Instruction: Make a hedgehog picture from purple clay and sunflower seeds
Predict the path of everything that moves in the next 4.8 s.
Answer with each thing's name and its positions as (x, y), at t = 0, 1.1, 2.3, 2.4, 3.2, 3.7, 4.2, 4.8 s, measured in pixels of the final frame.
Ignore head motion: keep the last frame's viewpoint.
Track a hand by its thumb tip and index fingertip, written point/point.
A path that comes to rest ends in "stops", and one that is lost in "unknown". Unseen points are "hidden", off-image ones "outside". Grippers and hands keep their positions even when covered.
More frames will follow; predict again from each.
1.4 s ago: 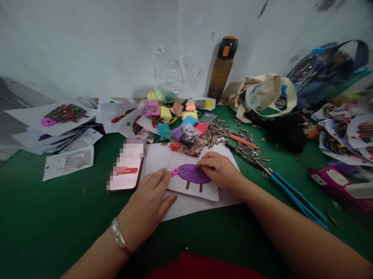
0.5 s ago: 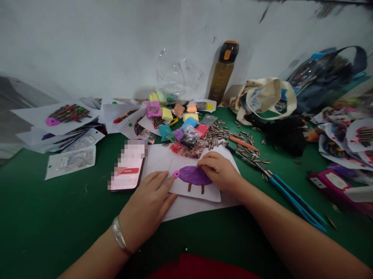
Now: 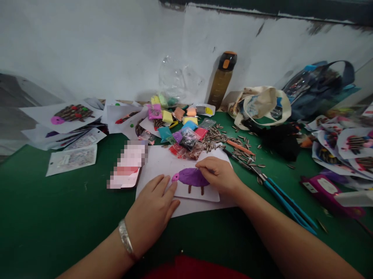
striped sunflower seed: (196, 168) (186, 179) (188, 179) (188, 179) (188, 179) (188, 179) hidden hidden
striped sunflower seed: hidden hidden hidden hidden (212, 152) (191, 169) (186, 174) (186, 176)
left hand: (177, 200)/(178, 183) (186, 205)/(187, 184) (186, 203)/(187, 183) (186, 203)/(187, 182) (183, 205)/(187, 186) (183, 205)/(187, 183) stops
right hand: (203, 168)/(195, 169) (190, 179)/(184, 180) (211, 151)/(204, 152) (210, 152)/(205, 154) (214, 153)/(213, 156) (195, 167)/(189, 167) (188, 174)/(185, 176) (189, 175)/(186, 178)

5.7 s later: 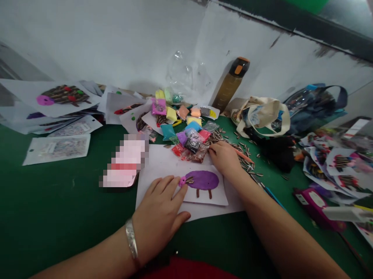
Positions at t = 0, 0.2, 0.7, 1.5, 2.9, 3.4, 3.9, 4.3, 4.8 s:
white card with purple clay hedgehog: (201, 182) (201, 182) (201, 182) (201, 182) (201, 182) (218, 176) (218, 177) (218, 180) (215, 181)
striped sunflower seed: hidden hidden (207, 150) (192, 169) (189, 175) hidden hidden hidden hidden
left hand: (186, 211)/(188, 188) (186, 211)/(188, 187) (185, 211)/(189, 188) (186, 211)/(189, 188) (186, 211)/(189, 187) (187, 212)/(189, 187) (200, 220)/(204, 193) (202, 222)/(205, 193) (193, 216)/(198, 192)
right hand: (211, 149)/(209, 152) (211, 149)/(210, 152) (209, 150)/(208, 152) (199, 168)/(192, 169) (191, 173)/(188, 178) (220, 148)/(212, 148) (212, 147)/(208, 148) (217, 151)/(209, 147) (220, 151)/(212, 150)

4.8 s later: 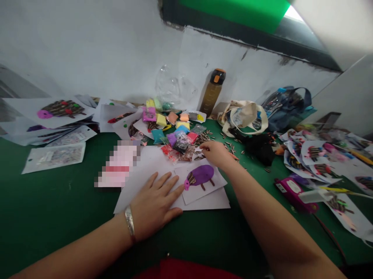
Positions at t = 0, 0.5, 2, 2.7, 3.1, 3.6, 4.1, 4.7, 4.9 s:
white card with purple clay hedgehog: (200, 177) (198, 177) (193, 179) (189, 170) stops
striped sunflower seed: hidden hidden (207, 171) (192, 167) (187, 169) (186, 170) hidden hidden hidden
left hand: (180, 209)/(185, 187) (175, 210)/(179, 188) (176, 204)/(176, 181) (180, 195)/(181, 175) (180, 195)/(182, 175) (180, 196)/(181, 176) (179, 195)/(182, 175) (186, 195)/(186, 173) (185, 196)/(186, 172)
right hand: (205, 150)/(199, 150) (200, 153)/(197, 154) (211, 170)/(209, 174) (194, 168)/(191, 169) (190, 168)/(188, 170) (189, 169)/(187, 171) (193, 165)/(189, 164) (199, 156)/(197, 158) (202, 153)/(199, 155)

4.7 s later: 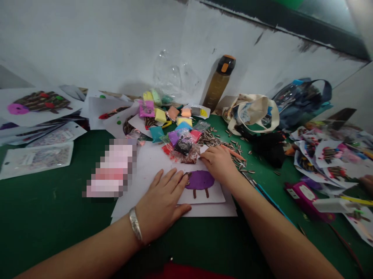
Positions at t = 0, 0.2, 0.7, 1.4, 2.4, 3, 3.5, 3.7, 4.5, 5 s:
striped sunflower seed: (200, 157) (203, 153) (194, 174) (189, 176) hidden hidden hidden hidden hidden hidden
striped sunflower seed: hidden hidden (208, 159) (208, 159) (208, 158) (192, 176) (191, 178) (190, 178) (190, 178) hidden
right hand: (203, 157)/(201, 160) (207, 154)/(204, 157) (197, 175)/(193, 176) (193, 175)/(189, 179) (212, 158)/(208, 157) (196, 179)/(193, 180) (194, 179)/(192, 180) (193, 179)/(193, 184) (193, 179)/(193, 184) (212, 158)/(206, 159)

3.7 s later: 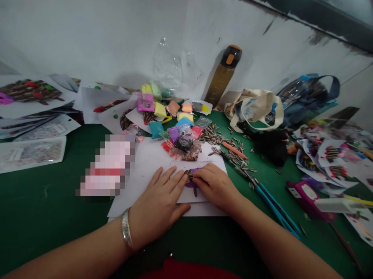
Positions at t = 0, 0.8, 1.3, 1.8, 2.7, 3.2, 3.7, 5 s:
striped sunflower seed: (211, 153) (211, 153) (210, 154) (207, 163) (193, 179) (190, 179) (190, 180) hidden
right hand: (195, 178)/(194, 182) (194, 177)/(194, 182) (214, 155)/(207, 156) (209, 163)/(206, 167) (196, 181)/(194, 187) (195, 183)/(195, 190) (197, 184)/(195, 190) (211, 165)/(208, 169)

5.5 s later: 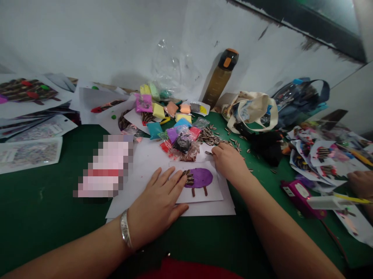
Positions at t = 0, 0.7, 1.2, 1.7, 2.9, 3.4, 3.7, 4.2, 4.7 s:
striped sunflower seed: (209, 153) (204, 176) (194, 173) (191, 173) hidden hidden hidden hidden hidden
striped sunflower seed: hidden (208, 154) (208, 154) (208, 154) (208, 153) (207, 155) (212, 155) (200, 169) (193, 175)
left hand: (188, 205)/(189, 179) (183, 210)/(187, 184) (182, 208)/(188, 185) (182, 207)/(188, 184) (182, 207)/(187, 184) (184, 210)/(186, 185) (184, 213)/(186, 186) (184, 212)/(186, 185) (183, 210)/(187, 185)
right hand: (216, 154)/(215, 157) (210, 177)/(204, 175) (199, 174)/(193, 175) (195, 171)/(191, 174) (211, 156)/(206, 154) (215, 162)/(209, 160) (217, 158)/(211, 159) (204, 170)/(200, 170) (198, 175)/(193, 175)

